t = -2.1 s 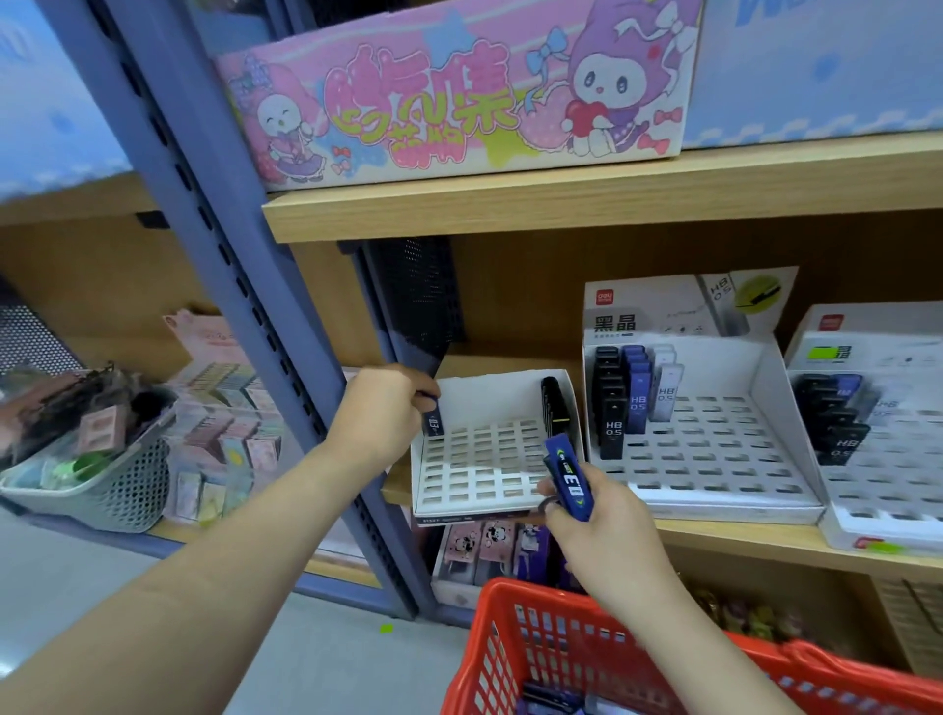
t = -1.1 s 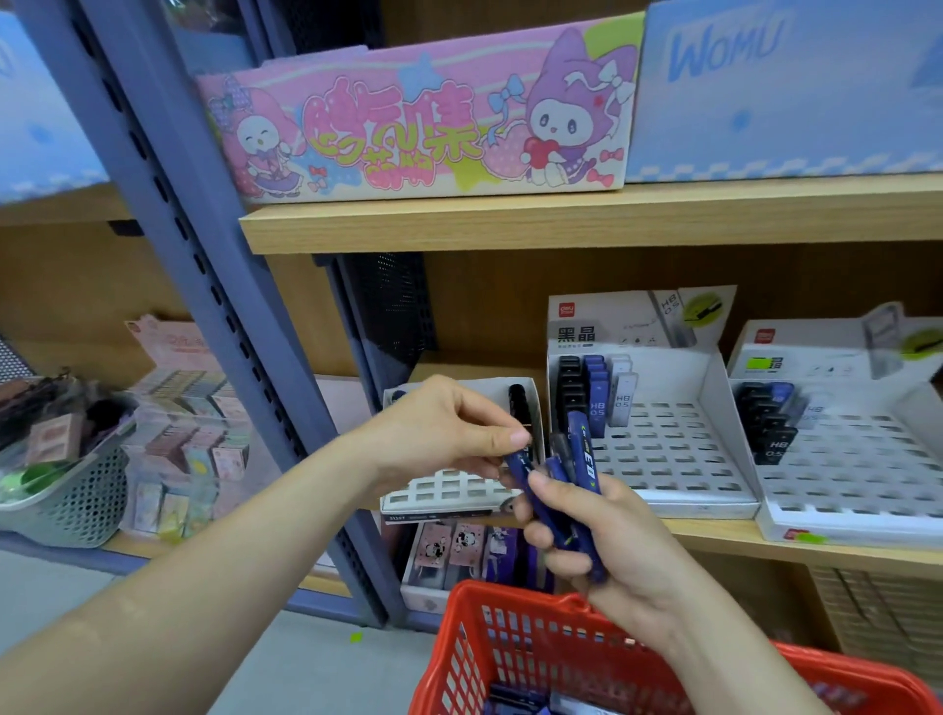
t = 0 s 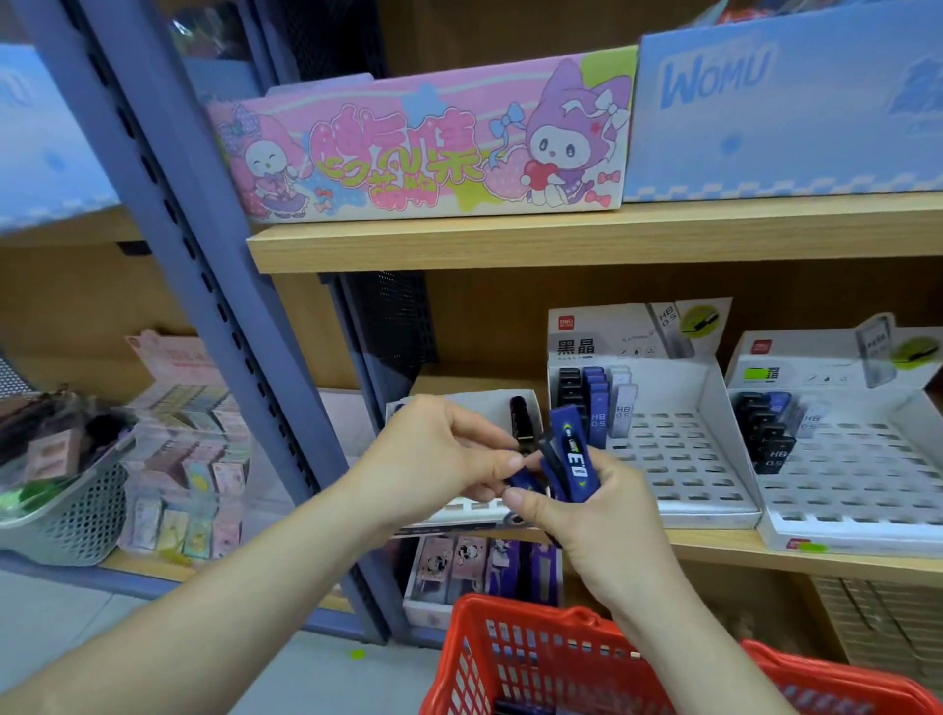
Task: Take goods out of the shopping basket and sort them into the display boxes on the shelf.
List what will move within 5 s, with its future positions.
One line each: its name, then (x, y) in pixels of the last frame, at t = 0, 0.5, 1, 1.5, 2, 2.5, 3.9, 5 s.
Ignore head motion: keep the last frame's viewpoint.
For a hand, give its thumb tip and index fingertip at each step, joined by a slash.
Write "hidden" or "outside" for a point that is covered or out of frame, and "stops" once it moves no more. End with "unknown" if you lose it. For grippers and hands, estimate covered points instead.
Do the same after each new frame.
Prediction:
dark blue ED lead case: (526, 484) (399, 438) (404, 437) (407, 445) hidden hidden hidden hidden
dark blue ED lead case: (575, 454) (529, 492) (537, 488) (542, 484) (567, 460) (541, 513) (401, 437) (404, 448)
dark blue ED lead case: hidden hidden hidden hidden hidden (588, 462) (555, 473) (537, 483)
black HB lead case: (551, 464) (509, 489) (517, 488) (524, 484) (535, 474) (564, 471) (532, 470) (488, 504)
left hand: (520, 461)/(521, 450) (391, 410)/(402, 400) (385, 406)/(407, 402) (384, 423)/(405, 412) (513, 417)/(520, 453) (502, 471)/(515, 460) (391, 411)/(400, 404) (400, 425)/(401, 409)
right hand: (502, 490)/(517, 470) (497, 506)/(489, 509) (504, 503)/(494, 503) (505, 497)/(494, 497) (508, 489)/(485, 498) (530, 499)/(509, 487) (516, 474)/(509, 480) (513, 506)/(501, 486)

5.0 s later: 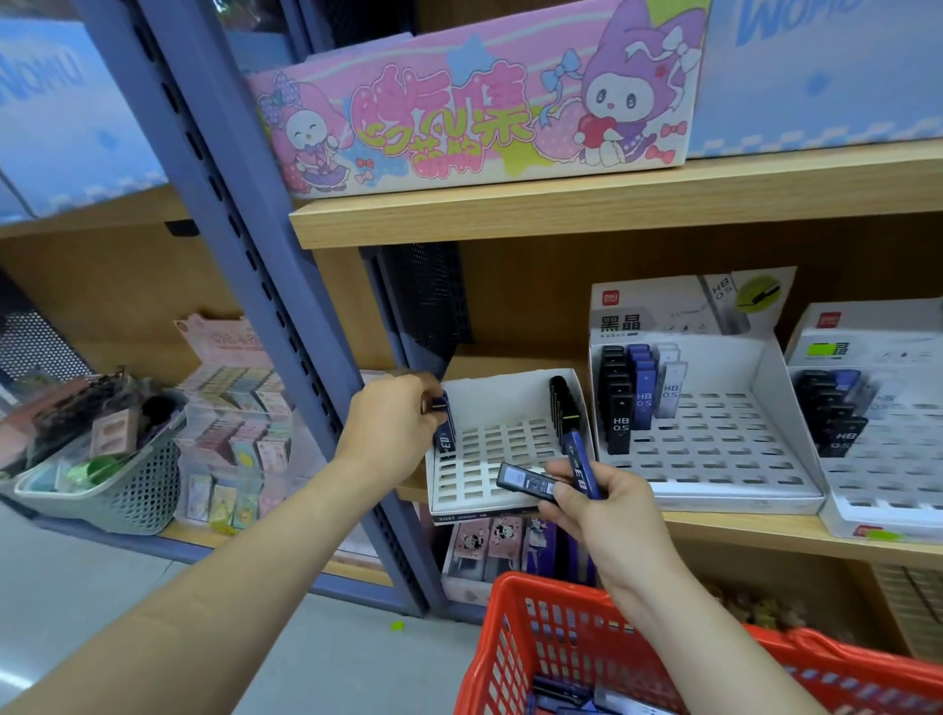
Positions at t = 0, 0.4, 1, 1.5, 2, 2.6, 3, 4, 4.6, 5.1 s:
dark blue ED lead case: (581, 463) (615, 460) (748, 437) outside outside outside (858, 450) (623, 422) (496, 388) (462, 412)
black HB lead case: (530, 484) (575, 481) (697, 424) (849, 433) (847, 449) stops
left hand: (440, 404)/(439, 388) (544, 459)/(551, 444) (683, 393)/(684, 382) (860, 407)/(855, 390) (872, 430)/(865, 421) outside (877, 411)/(889, 399) (622, 399)/(638, 386) (486, 361)/(503, 354) (450, 386)/(459, 376)
right hand: (555, 486)/(543, 466) (580, 471)/(565, 461) (776, 445)/(753, 442) outside outside outside (920, 500)/(899, 480) (742, 515)/(707, 461) (643, 503)/(607, 458) (552, 529)/(514, 474)

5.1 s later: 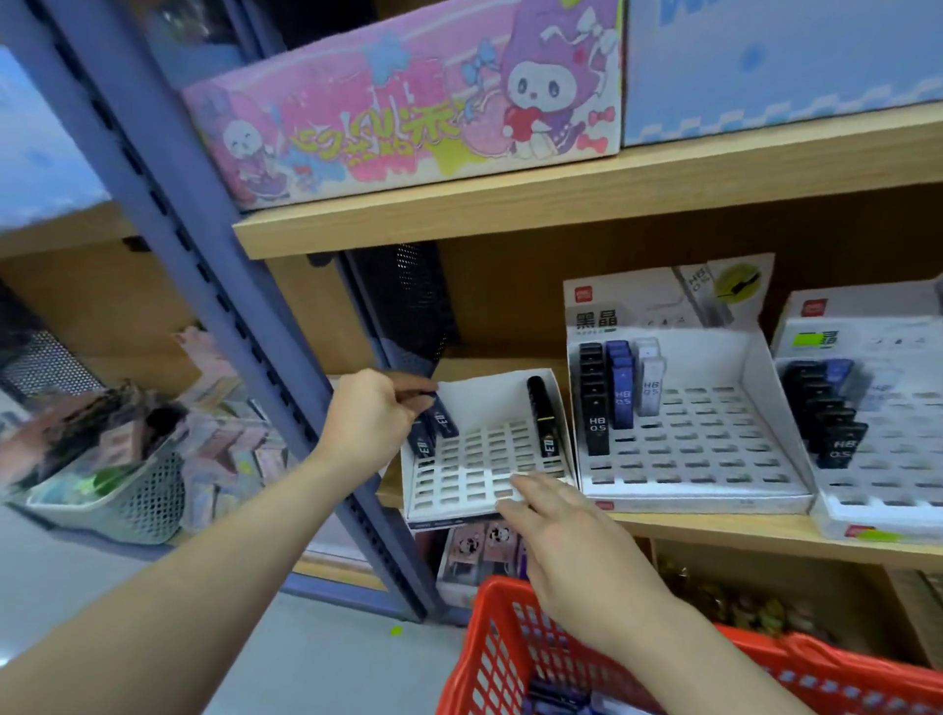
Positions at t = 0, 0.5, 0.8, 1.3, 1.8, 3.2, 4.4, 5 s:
blue HB lead case: hidden hidden hidden hidden hidden outside (625, 479) (635, 408)
white HB lead case: hidden hidden hidden hidden hidden outside (725, 554) (795, 532)
black HB lead case: hidden hidden hidden hidden hidden (700, 688) (721, 451) (816, 466)
blue HB lead case: hidden hidden hidden hidden hidden outside (765, 579) (829, 574)
left hand: (423, 391)/(432, 380) (425, 386)/(436, 379) (427, 388)/(441, 386) (599, 644)/(623, 658) outside outside (573, 429)/(575, 426) (627, 380)/(621, 364)
right hand: (527, 535)/(489, 479) (517, 523)/(489, 466) (516, 517)/(485, 461) (696, 714)/(673, 686) outside (717, 692)/outside (666, 514)/(666, 513) (760, 494)/(767, 514)

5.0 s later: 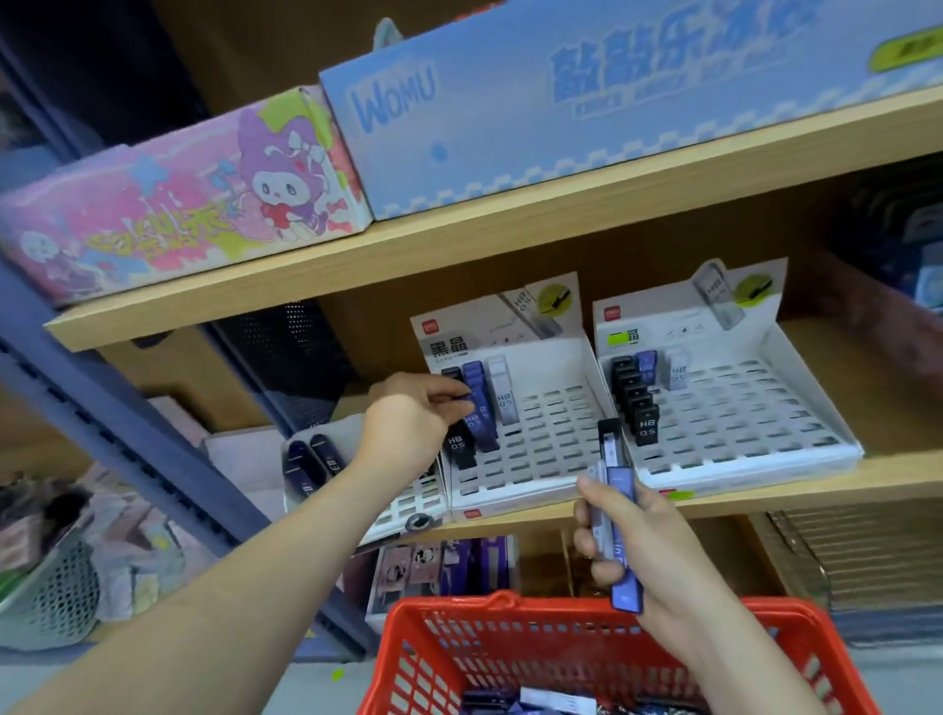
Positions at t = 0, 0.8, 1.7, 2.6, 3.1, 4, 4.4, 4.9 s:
white HB lead case: (600, 509) (580, 496) (536, 507) (638, 371) (682, 378) stops
black HB lead case: (610, 450) (625, 434) (585, 453) (759, 409) (873, 433) (866, 432) (765, 414) (740, 448)
blue HB lead case: (625, 538) (618, 527) (591, 541) (720, 505) (812, 505) (802, 512) (775, 506) (744, 502)
dark blue ED lead case: hidden hidden hidden hidden hidden (777, 491) (758, 466) (730, 464)
left hand: (469, 400)/(465, 385) (520, 429)/(535, 417) (534, 505)/(524, 494) (621, 347)/(617, 330) (684, 353)/(684, 345) (728, 399)/(742, 393) (642, 418)/(651, 393) (610, 486)/(635, 471)
right hand: (571, 481)/(580, 497) (565, 466)/(561, 473) (533, 491)/(536, 496) (686, 431)/(671, 431) (794, 427)/(742, 437) (765, 435)/(702, 444) (716, 447)/(692, 450) (681, 438)/(700, 457)

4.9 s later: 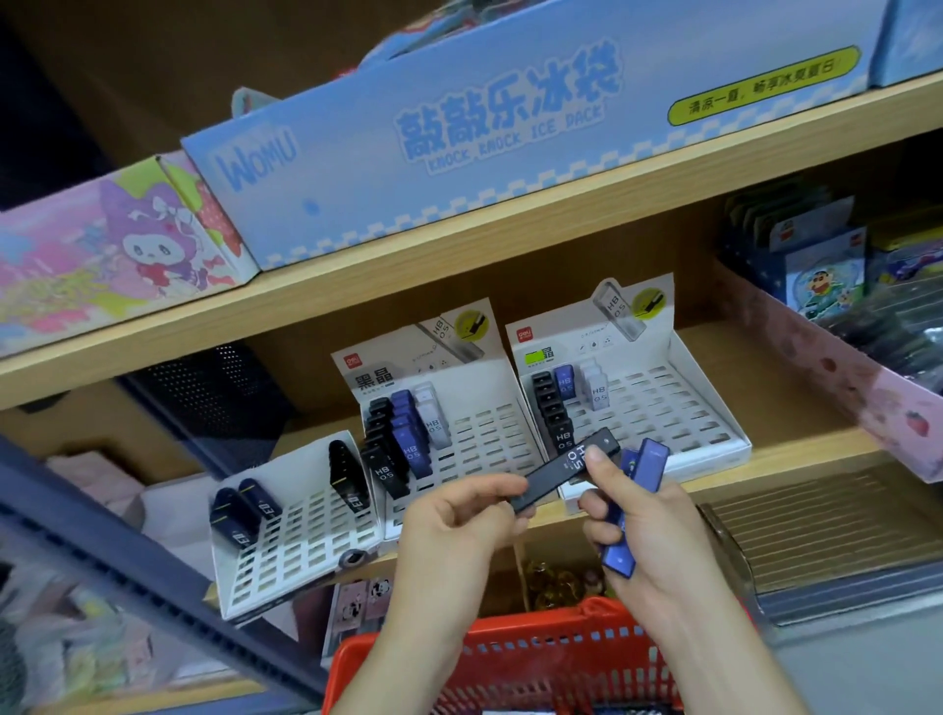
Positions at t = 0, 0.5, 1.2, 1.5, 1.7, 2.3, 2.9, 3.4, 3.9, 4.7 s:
black HB lead case: (563, 470) (483, 557) (362, 479) (379, 482) (385, 482) stops
blue HB lead case: (637, 506) (540, 527) (514, 530) (522, 537) (517, 534) (502, 514) (441, 513) (409, 459) (411, 459) (419, 459)
dark blue ED lead case: (623, 472) (522, 501) hidden hidden hidden (510, 554) (527, 530) (529, 539) (525, 542) (506, 524)
left hand: (517, 505)/(534, 488) (460, 496)/(471, 484) (337, 457)/(340, 443) (357, 455)/(365, 438) (364, 461)/(376, 444) (448, 517)/(442, 511) (392, 502)/(398, 481) (391, 429)/(392, 415) (390, 421)/(392, 410) (423, 452)/(445, 437)
right hand: (580, 451)/(598, 467) (460, 512)/(473, 518) (473, 489)/(451, 486) (480, 507)/(455, 505) (481, 507)/(455, 506) (482, 484)/(467, 487) (467, 504)/(456, 521) (502, 502)/(476, 498) (497, 498)/(468, 503) (495, 507)/(490, 496)

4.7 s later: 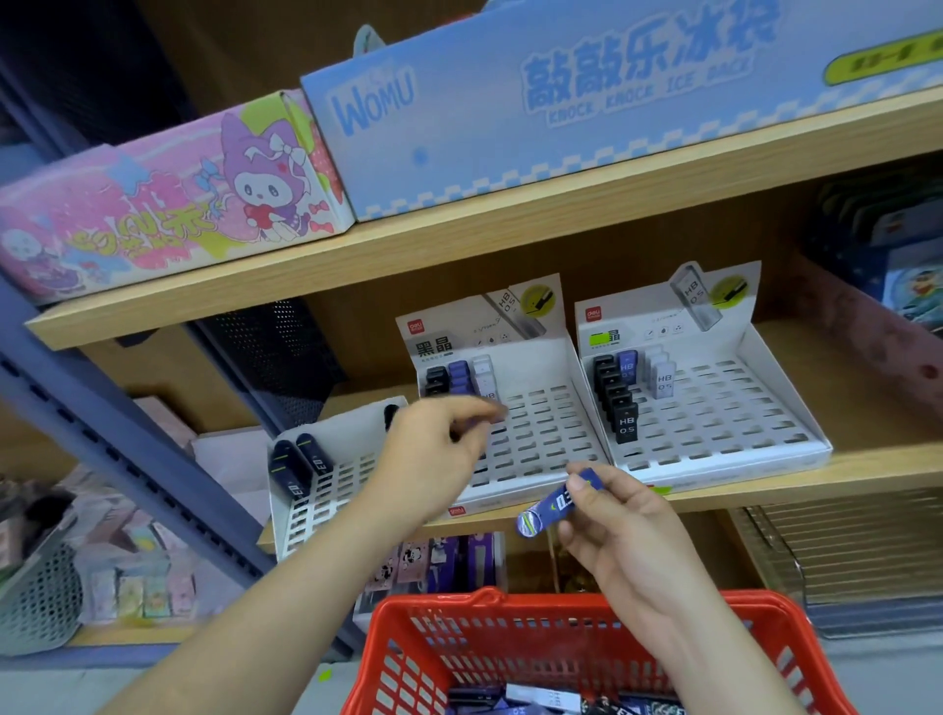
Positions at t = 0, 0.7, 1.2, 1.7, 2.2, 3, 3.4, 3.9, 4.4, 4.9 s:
dark blue ED lead case: (558, 503) (483, 515) (315, 467) (321, 457) (329, 461) (320, 446) stops
left hand: (487, 421)/(511, 409) (442, 493)/(444, 479) (268, 451)/(272, 444) (282, 442)/(292, 427) (295, 453)/(307, 445) (363, 489)/(378, 489) outside outside outside outside
right hand: (560, 482)/(555, 471) (486, 525)/(508, 518) (375, 519)/(357, 490) (402, 534)/(369, 491) (441, 601)/(403, 546) (477, 593)/(457, 572) outside/(601, 677) outside/(612, 697) outside outside

